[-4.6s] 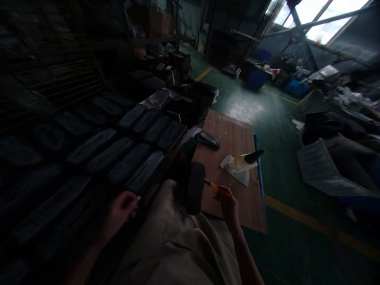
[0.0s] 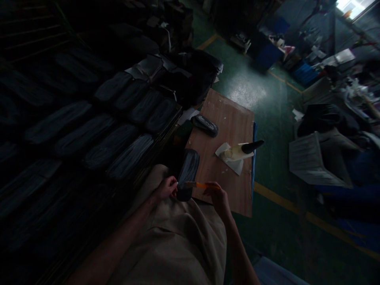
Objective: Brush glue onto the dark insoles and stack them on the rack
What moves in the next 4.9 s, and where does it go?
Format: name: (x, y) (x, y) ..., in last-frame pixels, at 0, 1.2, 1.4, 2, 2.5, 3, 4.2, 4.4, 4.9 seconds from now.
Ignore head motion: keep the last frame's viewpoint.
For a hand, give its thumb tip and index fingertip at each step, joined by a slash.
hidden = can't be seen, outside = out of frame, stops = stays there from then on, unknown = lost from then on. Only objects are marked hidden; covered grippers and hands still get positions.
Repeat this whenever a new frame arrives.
orange-handled glue brush: (199, 184) (199, 164) (194, 181) (201, 186) (216, 193) (215, 192) (214, 190) (214, 189) (220, 190)
dark insole: (188, 174) (188, 174) (188, 174) (188, 174) (190, 175) (67, 178) (28, 182) stops
left hand: (179, 184)/(176, 185) (179, 183)/(176, 184) (179, 183)/(177, 184) (180, 182)/(176, 183) (181, 184)/(182, 185) outside outside (11, 201)/(20, 203) (161, 181)/(157, 182)
right hand: (209, 188)/(205, 185) (202, 171)/(198, 168) (199, 190)/(193, 186) (207, 196)/(204, 191) (223, 203)/(222, 194) (221, 203)/(220, 194) (218, 199)/(218, 190) (218, 198)/(218, 189) (227, 197)/(226, 191)

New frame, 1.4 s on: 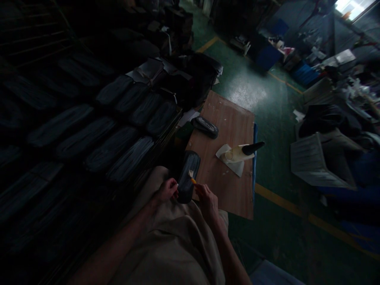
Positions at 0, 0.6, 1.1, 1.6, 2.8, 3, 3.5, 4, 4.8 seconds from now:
orange-handled glue brush: (195, 183) (202, 188) (217, 195) (216, 194) (215, 192) (214, 191) (221, 192) (241, 164) (236, 163)
dark insole: (188, 177) (188, 177) (191, 177) (69, 181) (35, 185) stops
left hand: (180, 185)/(177, 186) (181, 184)/(177, 185) (181, 187)/(182, 187) outside outside (15, 204)/(23, 206) (162, 184)/(158, 184) (186, 187)/(177, 188) (183, 186)/(177, 189)
right hand: (199, 192)/(194, 188) (207, 199)/(204, 193) (223, 205)/(223, 196) (221, 206)/(220, 196) (218, 201)/(219, 192) (218, 200)/(219, 191) (228, 200)/(226, 193) (241, 168)/(238, 162) (235, 166)/(231, 162)

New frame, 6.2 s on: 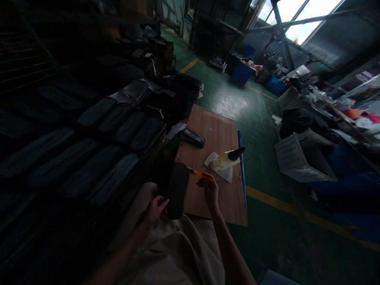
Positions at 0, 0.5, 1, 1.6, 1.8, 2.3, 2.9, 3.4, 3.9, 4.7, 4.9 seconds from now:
orange-handled glue brush: (199, 174) (189, 175) (187, 177) (186, 189) (184, 204) (182, 190) (181, 178) (178, 184) (181, 206) (185, 176) (182, 171)
right hand: (204, 178)/(203, 174) (191, 181)/(187, 178) (190, 183)/(186, 180) (190, 197)/(186, 194) (189, 213)/(184, 209) (188, 194)/(184, 192) (185, 182)/(180, 180) (182, 189)/(178, 187) (189, 208)/(186, 206) (190, 180)/(185, 178) (185, 176)/(182, 174)

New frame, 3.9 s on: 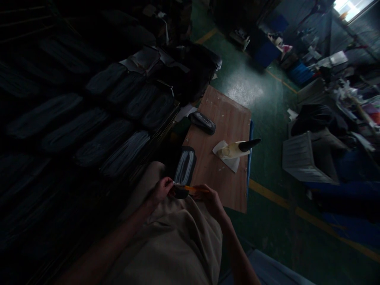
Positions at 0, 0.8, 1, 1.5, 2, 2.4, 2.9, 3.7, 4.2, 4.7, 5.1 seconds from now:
orange-handled glue brush: (190, 188) (196, 161) (193, 155) (190, 176) (196, 182) (188, 194) (204, 190) (206, 186) (206, 186) (206, 176) (200, 160)
dark insole: (184, 171) (184, 171) (184, 171) (184, 171) (184, 171) (184, 171) (184, 172) (24, 205) (21, 207) stops
left hand: (176, 182)/(173, 184) (176, 181)/(173, 183) (175, 181)/(173, 183) (176, 181)/(173, 182) (176, 182)/(173, 183) (176, 182)/(173, 183) (176, 181)/(175, 183) outside outside (171, 191)/(165, 192) (179, 179)/(175, 181)
right hand: (198, 192)/(194, 189) (201, 166)/(196, 163) (197, 161)/(193, 158) (194, 186)/(189, 182) (201, 191)/(197, 187) (195, 203)/(191, 198) (212, 200)/(212, 192) (212, 198)/(211, 188) (212, 195)/(211, 187) (209, 182)/(208, 176) (203, 167)/(199, 162)

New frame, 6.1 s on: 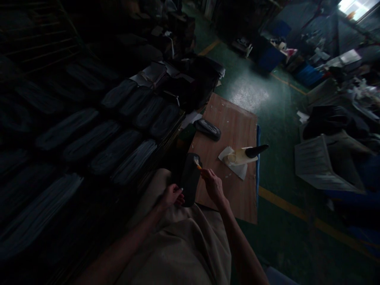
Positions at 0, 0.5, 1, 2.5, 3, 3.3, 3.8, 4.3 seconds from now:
orange-handled glue brush: (200, 168) (194, 199) (200, 176) (193, 193) (205, 173) (197, 182) (203, 187) (196, 201)
right hand: (203, 175)/(199, 172) (202, 206)/(195, 201) (207, 180)/(203, 177) (199, 197)/(196, 195) (210, 179)/(206, 175) (204, 190)/(199, 187) (210, 195)/(207, 190) (204, 209)/(202, 204)

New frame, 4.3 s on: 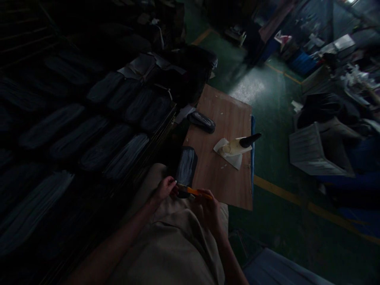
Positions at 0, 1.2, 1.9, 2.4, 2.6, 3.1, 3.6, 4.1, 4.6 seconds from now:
orange-handled glue brush: (191, 191) (198, 155) (216, 175) (213, 176) (211, 177) (212, 177) (209, 172) (199, 160) (195, 157)
dark insole: (186, 171) (186, 171) (183, 172) (83, 215) (69, 223) (74, 216) stops
left hand: (179, 180)/(175, 182) (179, 179)/(174, 181) (171, 181)/(174, 181) (10, 262)/(20, 251) outside/(3, 264) (12, 260)/(8, 258) unknown
right hand: (199, 197)/(197, 193) (201, 157)/(200, 155) (220, 180)/(221, 175) (216, 181)/(218, 176) (215, 181)/(216, 176) (215, 181)/(217, 176) (215, 178)/(214, 173) (204, 170)/(200, 163) (199, 165)/(194, 160)

